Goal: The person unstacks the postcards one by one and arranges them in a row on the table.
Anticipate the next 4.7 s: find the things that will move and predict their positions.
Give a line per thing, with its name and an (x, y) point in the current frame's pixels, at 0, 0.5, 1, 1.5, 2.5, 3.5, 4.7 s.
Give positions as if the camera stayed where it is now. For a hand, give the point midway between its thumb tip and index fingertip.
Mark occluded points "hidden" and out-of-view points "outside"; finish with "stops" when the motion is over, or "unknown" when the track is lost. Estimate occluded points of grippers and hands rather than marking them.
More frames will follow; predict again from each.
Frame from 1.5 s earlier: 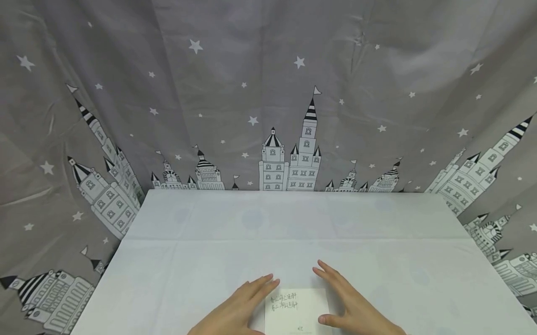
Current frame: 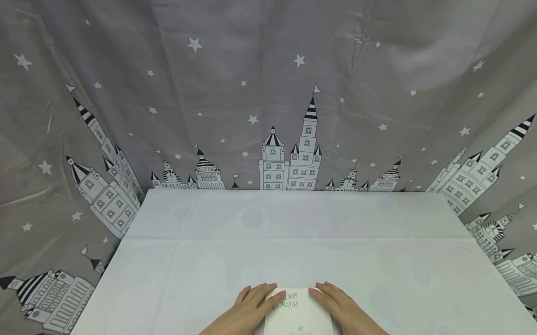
white postcard with handwriting: (298, 313) (294, 307) (290, 301) (282, 290) (267, 278) (256, 268) (246, 260)
left hand: (272, 317) (269, 308) (259, 302) (250, 293) (234, 283) (225, 272) (216, 263)
right hand: (302, 313) (301, 310) (301, 304) (291, 292) (279, 283) (267, 272) (256, 264)

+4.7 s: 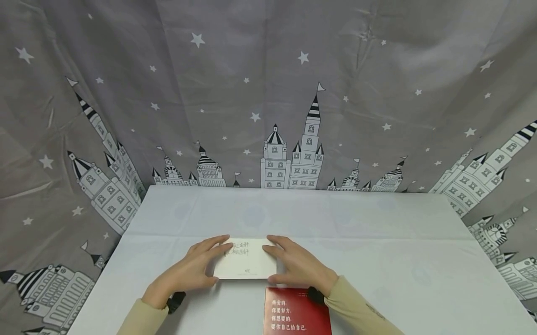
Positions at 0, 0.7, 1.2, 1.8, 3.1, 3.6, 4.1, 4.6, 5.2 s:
white postcard with handwriting: (246, 259) (241, 253) (239, 251) (236, 248) (234, 237) (233, 233) (233, 228) (235, 225) (235, 223)
left hand: (216, 261) (211, 256) (209, 253) (208, 249) (206, 239) (206, 235) (206, 229) (207, 225) (208, 225)
right hand: (256, 262) (252, 257) (249, 254) (246, 251) (242, 240) (242, 235) (241, 230) stops

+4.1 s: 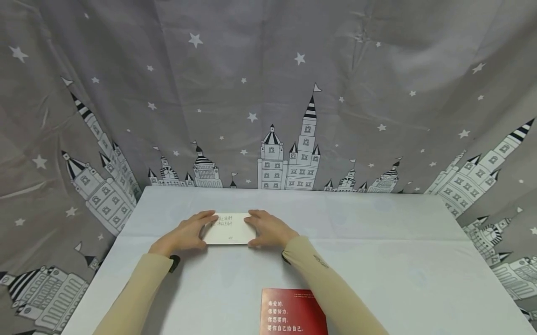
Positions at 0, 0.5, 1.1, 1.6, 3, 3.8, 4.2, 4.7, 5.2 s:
left hand: (202, 230) (203, 226) (204, 226) (204, 225) (207, 225) (220, 229) (226, 231) (231, 236) (238, 242)
right hand: (238, 231) (238, 228) (238, 227) (237, 226) (241, 226) (251, 228) (258, 230) (266, 236) (276, 239)

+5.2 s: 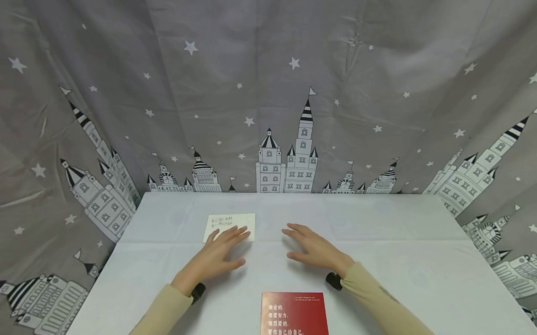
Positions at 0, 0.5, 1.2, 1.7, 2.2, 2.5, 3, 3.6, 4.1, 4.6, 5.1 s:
red postcard with four lines of white text: (294, 317) (294, 317) (294, 317) (294, 317) (294, 317) (294, 317) (294, 317) (294, 317) (294, 317) (295, 311) (292, 301)
left hand: (237, 246) (244, 252) (249, 262) (259, 279) (265, 296) (271, 312) (274, 322) (274, 323) (274, 323) (273, 319) (266, 305)
right hand: (275, 242) (289, 245) (300, 254) (301, 269) (301, 289) (300, 304) (298, 319) (297, 320) (298, 321) (299, 318) (300, 306)

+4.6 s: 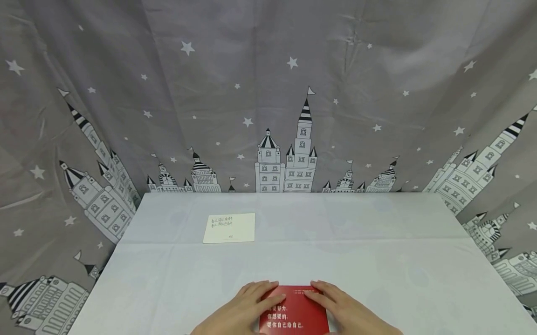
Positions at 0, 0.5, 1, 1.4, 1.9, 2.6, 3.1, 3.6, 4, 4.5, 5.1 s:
red postcard with four lines of white text: (294, 311) (292, 301) (291, 290) (291, 284) (290, 274) (289, 262) (289, 255) (288, 250) (286, 242) (285, 235) (283, 231)
left hand: (273, 319) (266, 305) (263, 293) (262, 285) (263, 276) (262, 264) (261, 258) (261, 251) (261, 244) (260, 236) (258, 231)
right hand: (298, 318) (300, 306) (300, 292) (299, 286) (300, 278) (298, 263) (297, 258) (295, 251) (293, 244) (291, 237) (288, 231)

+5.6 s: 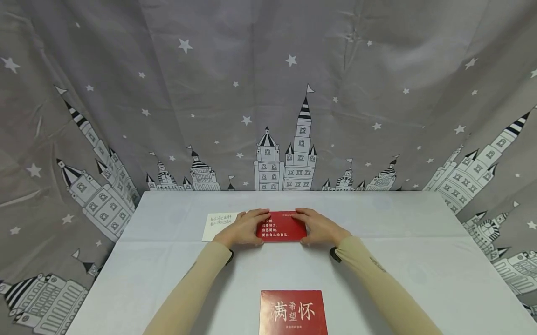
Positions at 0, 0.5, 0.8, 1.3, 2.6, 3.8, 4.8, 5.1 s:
left hand: (258, 227) (257, 226) (257, 226) (256, 226) (259, 249) (269, 293) (280, 320) (280, 319)
right hand: (286, 227) (285, 226) (284, 226) (285, 226) (288, 240) (300, 277) (295, 318) (293, 319)

